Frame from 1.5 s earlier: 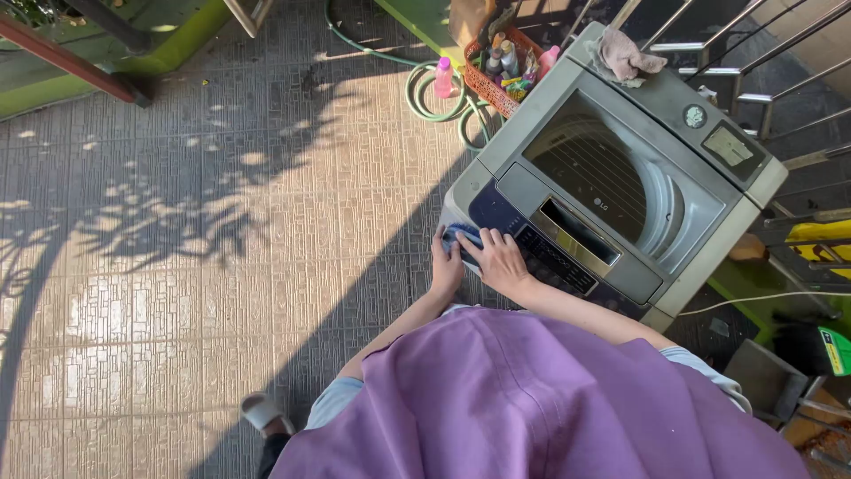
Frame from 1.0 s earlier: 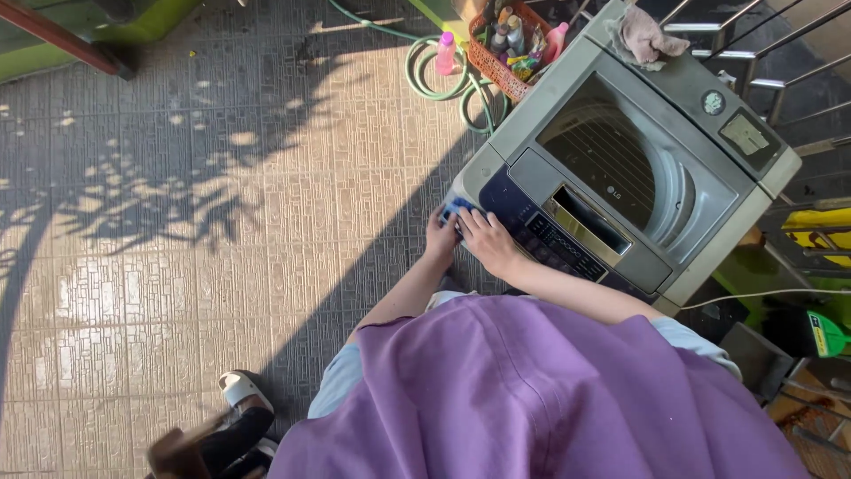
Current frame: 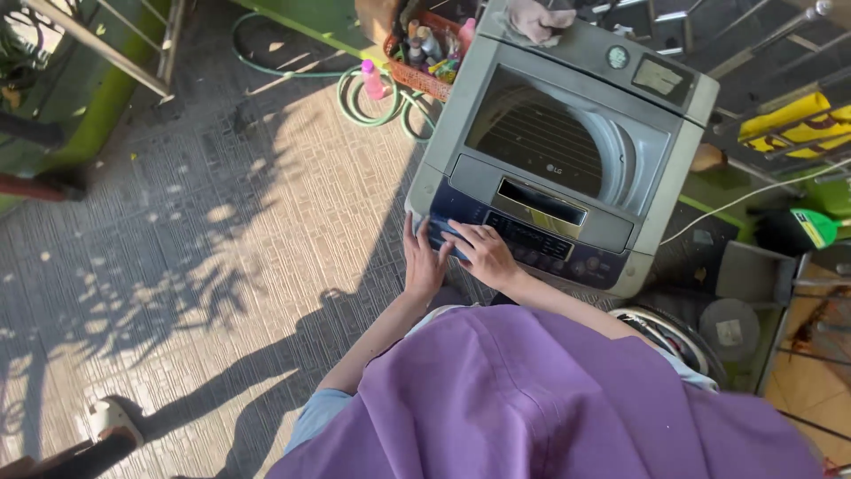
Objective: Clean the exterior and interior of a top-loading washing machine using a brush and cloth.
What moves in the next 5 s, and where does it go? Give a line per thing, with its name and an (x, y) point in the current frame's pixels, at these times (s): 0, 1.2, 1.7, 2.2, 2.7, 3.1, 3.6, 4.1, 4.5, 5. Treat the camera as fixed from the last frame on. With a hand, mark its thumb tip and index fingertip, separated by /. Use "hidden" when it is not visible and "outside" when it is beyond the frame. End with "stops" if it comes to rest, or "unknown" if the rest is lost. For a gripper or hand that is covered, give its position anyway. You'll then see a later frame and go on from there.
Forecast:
blue scrub brush: (440, 236) (641, 318) (636, 301) (653, 248) (651, 185) (657, 176) (690, 201) (603, 230) (533, 214) (491, 178)
left hand: (454, 243)/(426, 216) (656, 304)/(677, 296) (649, 283)/(658, 275) (678, 236)/(680, 227) (675, 199)/(680, 191) (685, 192)/(686, 181) (678, 209)/(695, 181) (584, 234)/(593, 215) (513, 215)/(520, 202) (474, 181)/(481, 158)
right hand: (461, 258)/(446, 234) (612, 314)/(628, 306) (621, 292)/(641, 274) (641, 239)/(646, 226) (640, 215)/(645, 201) (648, 205)/(651, 191) (673, 215)/(692, 183) (604, 241)/(605, 212) (534, 230)/(531, 199) (491, 199)/(492, 166)

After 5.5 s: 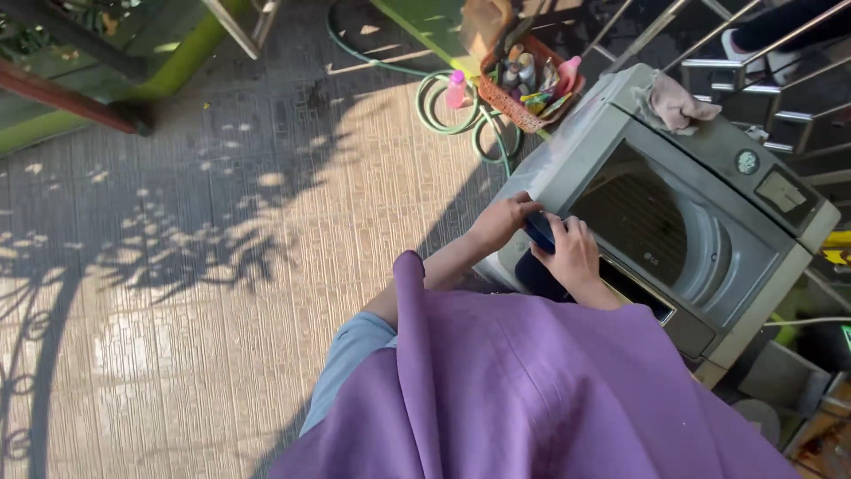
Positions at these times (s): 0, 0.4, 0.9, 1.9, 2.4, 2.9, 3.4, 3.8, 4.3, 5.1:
blue scrub brush: (540, 230) (547, 214) (561, 190) (618, 127) (611, 117) (628, 77) (667, 65) (668, 75) hidden hidden
left hand: (523, 224)/(541, 206) (539, 194)/(562, 192) (564, 180)/(585, 185) (601, 128)/(609, 125) (604, 130)/(604, 128) (615, 91)/(615, 93) (679, 68)/(669, 84) (681, 81)/(679, 96) (716, 97)/(712, 114) (730, 149)/(722, 161)
right hand: (531, 244)/(544, 216) (536, 224)/(562, 204) (543, 194)/(580, 190) (599, 130)/(623, 105) (609, 110)/(623, 96) (624, 59)/(646, 44) (651, 46)/(674, 53) (660, 61)/(680, 70) (723, 57)/(726, 70) (725, 136)/(734, 142)

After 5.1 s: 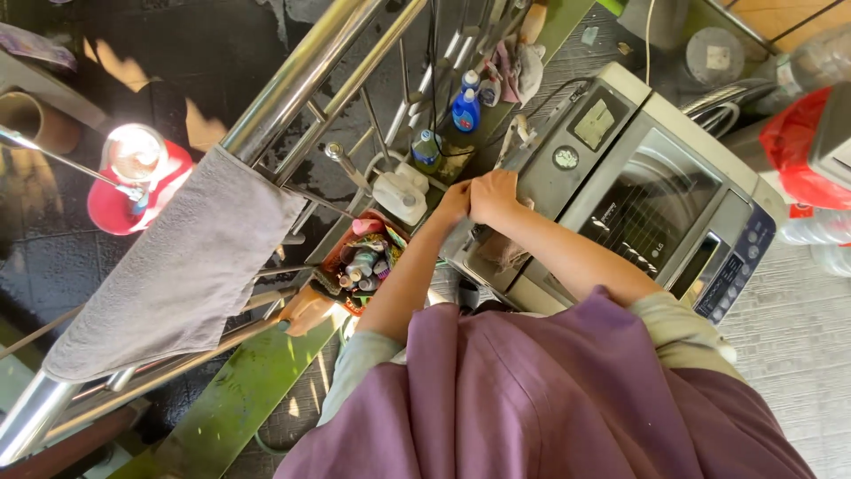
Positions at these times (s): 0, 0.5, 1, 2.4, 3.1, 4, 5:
blue scrub brush: hidden hidden hidden hidden (604, 136) (551, 250) (628, 339)
left hand: (477, 182)/(485, 181) (482, 165)/(486, 163) (471, 181)/(472, 177) (497, 110)/(499, 134) (613, 194)/(610, 156) (556, 291)/(566, 262) (651, 400)/(646, 368)
right hand: (483, 212)/(485, 198) (488, 174)/(490, 176) (468, 189)/(472, 185) (504, 140)/(512, 136) (602, 165)/(627, 159) (548, 289)/(572, 271) (630, 362)/(651, 338)

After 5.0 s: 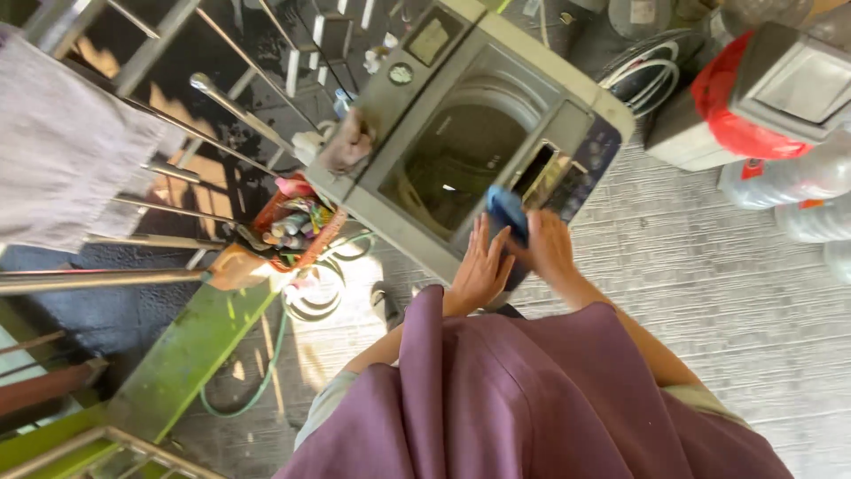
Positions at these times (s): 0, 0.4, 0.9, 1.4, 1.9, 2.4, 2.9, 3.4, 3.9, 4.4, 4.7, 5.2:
blue scrub brush: (507, 214) (529, 210) (604, 148) (628, 96) (623, 72) (598, 80) (611, 90) (587, 85) (550, 83) (564, 77) (544, 70) (571, 83)
washing machine lid with glass window: (471, 146) (471, 146) (471, 146) (479, 150) (487, 137) (426, 66) (416, 72) (407, 78) stops
left hand: (513, 258)/(507, 226) (525, 244)/(516, 219) (561, 228)/(543, 199) (554, 198)/(531, 185) (558, 168)/(538, 161) (472, 4)/(434, 22) unknown
right hand: (509, 237)/(528, 212) (532, 229)/(548, 206) (588, 178)/(617, 160) (617, 124)/(644, 97) (620, 92)/(628, 74) (598, 100)/(606, 76) (603, 115)/(623, 81) (583, 114)/(591, 80) (561, 103)/(554, 69) (586, 89)/(558, 67) (569, 69)/(541, 54) (596, 76)/(564, 63)

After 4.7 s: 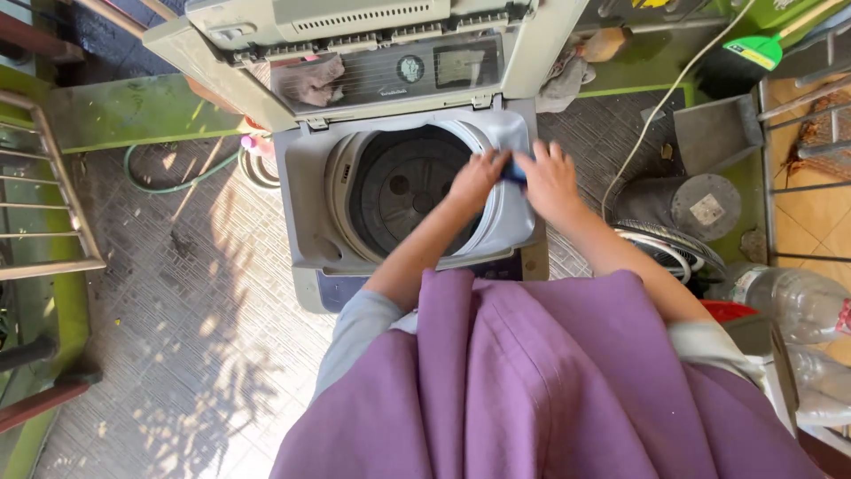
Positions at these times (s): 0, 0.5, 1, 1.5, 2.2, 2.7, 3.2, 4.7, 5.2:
blue scrub brush: (513, 169) (520, 199) (524, 228) (504, 221) (396, 245) (331, 239) (325, 210) (284, 207) (288, 180)
left hand: (497, 184)/(510, 145) (507, 205)/(517, 173) (508, 239)/(515, 208) (492, 237)/(499, 202) (384, 253)/(385, 222) (329, 234)/(313, 216) (322, 214)/(309, 191) (285, 212)/(264, 182) (297, 195)/(293, 178)
right hand: (527, 188)/(516, 154) (537, 214)/(525, 180) (536, 245)/(526, 211) (514, 244)/(516, 213) (396, 265)/(410, 240) (330, 263)/(348, 231) (332, 240)/(342, 208) (303, 219)/(298, 188) (303, 198)/(306, 178)

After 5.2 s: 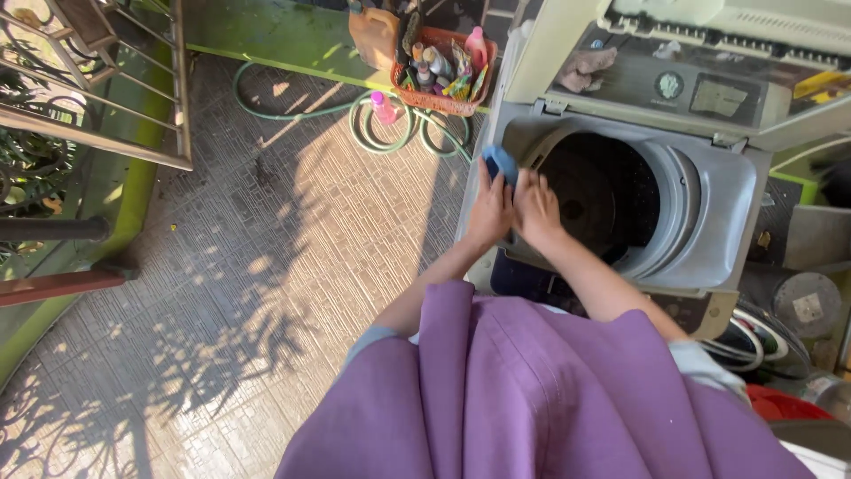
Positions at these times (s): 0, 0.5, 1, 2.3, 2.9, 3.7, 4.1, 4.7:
blue scrub brush: (501, 166) (501, 135) (493, 130) (510, 142) (528, 146) (530, 138) (547, 147) (536, 144)
left hand: (508, 184)/(503, 164) (508, 178)/(503, 158) (510, 174)/(495, 152) (526, 182)/(515, 159) (541, 188)/(529, 165) (530, 173)/(511, 157) (538, 164)/(524, 159) (537, 157)/(536, 154)
right hand: (510, 189)/(522, 170) (511, 171)/(522, 153) (499, 163)/(513, 150) (500, 171)/(525, 166) (510, 173)/(529, 171) (536, 156)/(542, 128) (556, 166)/(560, 137) (552, 168)/(556, 137)

